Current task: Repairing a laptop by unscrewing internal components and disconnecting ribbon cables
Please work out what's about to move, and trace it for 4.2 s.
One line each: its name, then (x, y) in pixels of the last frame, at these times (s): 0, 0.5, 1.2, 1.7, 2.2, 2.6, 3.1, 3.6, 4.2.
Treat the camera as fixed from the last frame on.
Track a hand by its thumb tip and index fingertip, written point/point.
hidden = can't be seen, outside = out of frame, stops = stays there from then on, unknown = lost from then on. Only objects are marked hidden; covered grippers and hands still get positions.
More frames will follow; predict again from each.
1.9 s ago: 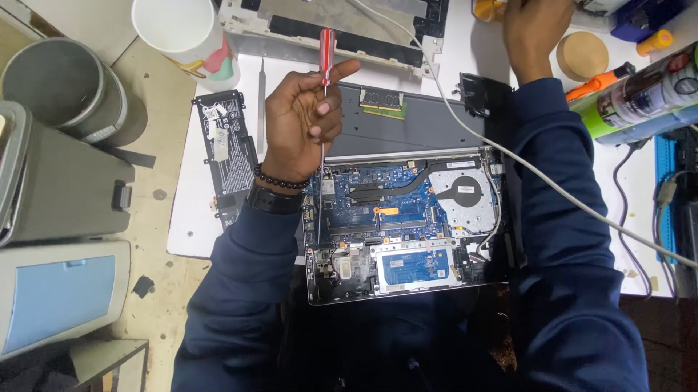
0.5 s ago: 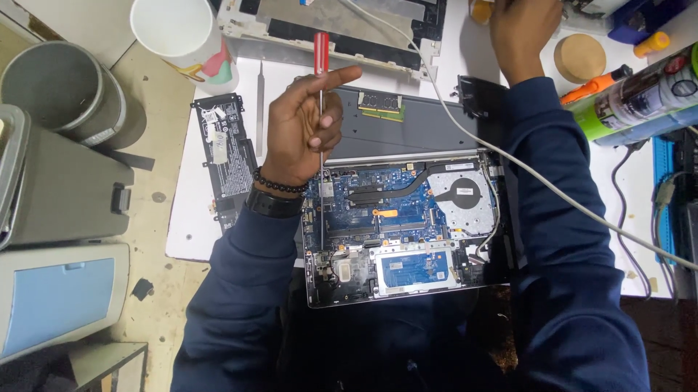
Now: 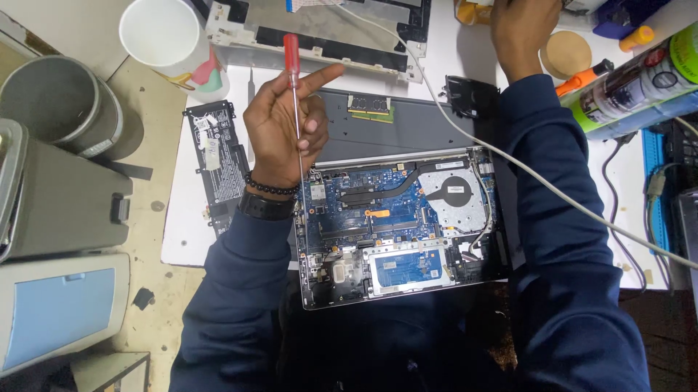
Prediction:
red-handled long screwdriver: (296, 98) (312, 95) (300, 97) (303, 101) (300, 92) (305, 101) stops
left hand: (287, 74)/(343, 69) (311, 84)/(326, 71) (299, 78)/(340, 70) (316, 90)/(324, 63) (289, 74)/(320, 73) (296, 82)/(328, 70) (304, 84)/(321, 62) stops

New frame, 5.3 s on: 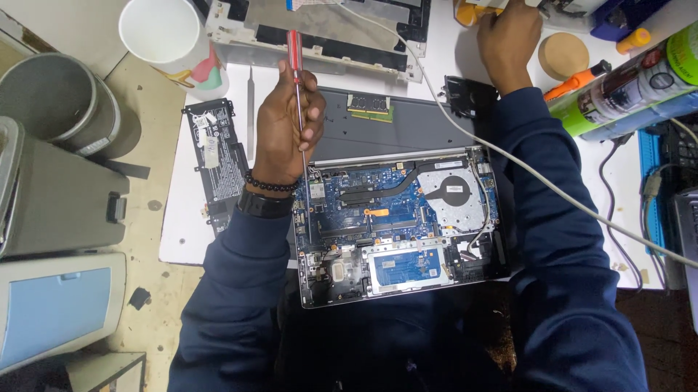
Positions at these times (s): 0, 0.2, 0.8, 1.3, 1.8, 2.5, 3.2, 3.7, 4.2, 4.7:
red-handled long screwdriver: (298, 94) (300, 92) (296, 90) (296, 91) (296, 91) (296, 93) (295, 91) (319, 100) (399, 170) (319, 237)
left hand: (280, 66)/(314, 88) (282, 65)/(315, 91) (278, 64)/(310, 91) (277, 63)/(308, 92) (278, 62)/(308, 94) (278, 61)/(307, 96) (277, 60)/(306, 95) (313, 84)/(348, 84) (411, 158)/(411, 150) (320, 227)/(354, 229)
right hand: (495, 15)/(507, 15) (498, 14)/(512, 11) (494, 14)/(507, 11) (494, 13)/(512, 6) (495, 15)/(511, 10) (478, 14)/(492, 2) (475, 10)/(487, 25) (476, 105)/(483, 92) (428, 251)/(418, 224) (556, 45)/(577, 41)

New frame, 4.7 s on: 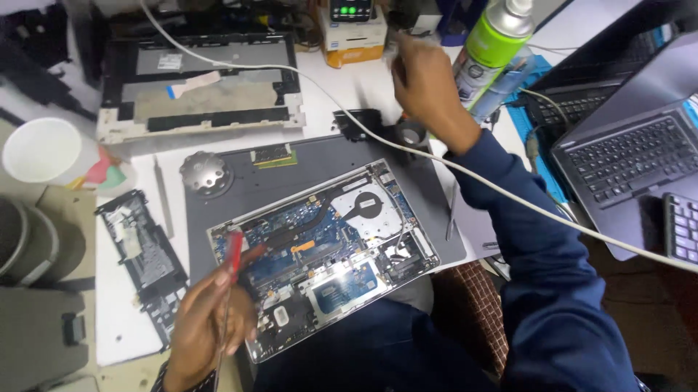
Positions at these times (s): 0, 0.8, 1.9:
red-handled long screwdriver: (228, 285) (224, 277) (301, 275)
left hand: (224, 276)/(263, 267) (224, 263)/(257, 258) (300, 278)/(322, 270)
right hand: (390, 66)/(402, 59) outside/(367, 7) (366, 280)/(345, 243)

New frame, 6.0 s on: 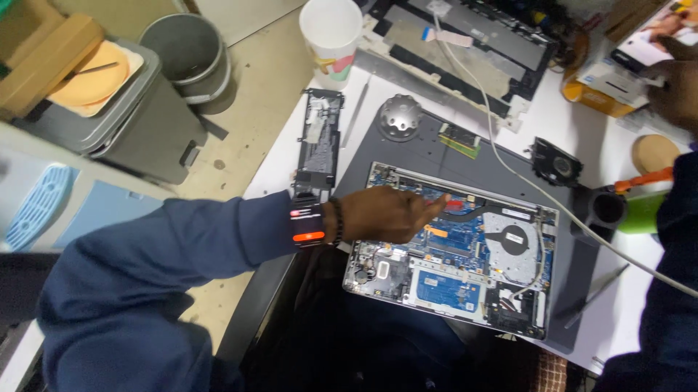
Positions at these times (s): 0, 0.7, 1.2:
red-handled long screwdriver: (442, 207) (395, 252) (399, 259)
left hand: (412, 215)/(443, 204) (391, 258)/(406, 262) (393, 262)/(415, 258)
right hand: (642, 89)/(637, 77) (650, 110)/(647, 79) (678, 84)/(676, 79)

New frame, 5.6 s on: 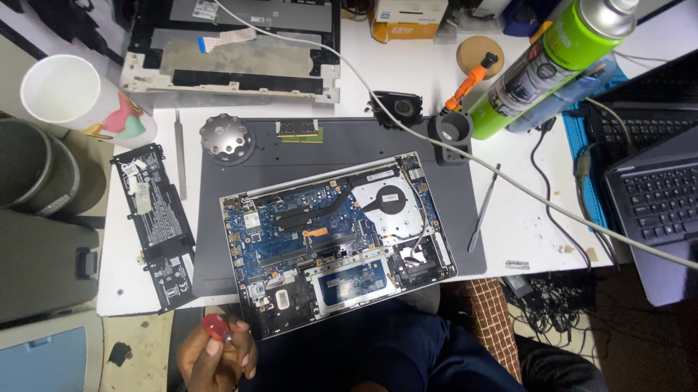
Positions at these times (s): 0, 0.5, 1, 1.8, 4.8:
red-handled long screwdriver: (217, 331) (221, 328) (284, 331) (397, 305) hidden
left hand: (219, 336)/(244, 328) (219, 334)/(248, 325) (283, 345)/(302, 335) (310, 339)/(327, 352) (328, 201)/(330, 172)

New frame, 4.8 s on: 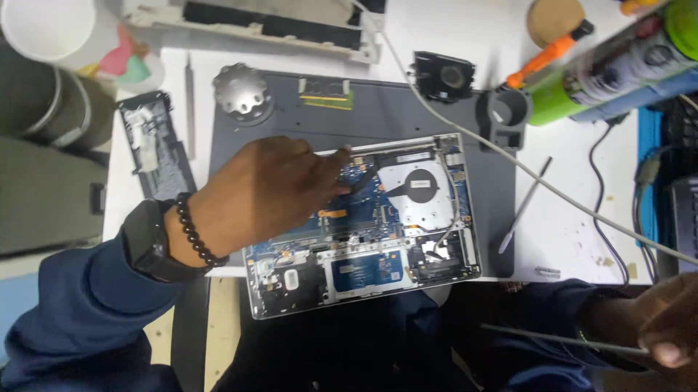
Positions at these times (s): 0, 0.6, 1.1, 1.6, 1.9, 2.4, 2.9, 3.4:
red-handled long screwdriver: hidden hidden (649, 273) (594, 163) (536, 161) (506, 159) (506, 141) (506, 144)
orange precision screwdriver with black cap: (548, 54) (548, 54) (548, 54) (548, 54) (505, 99) (512, 112) (532, 92) (532, 92)
left hand: (342, 190)/(348, 157) (466, 147)/(462, 155) (482, 159)/(479, 154) (481, 170)/(492, 160) (474, 166)/(498, 154) (473, 167)/(496, 152) (467, 170)/(489, 157) (469, 163)/(476, 164)

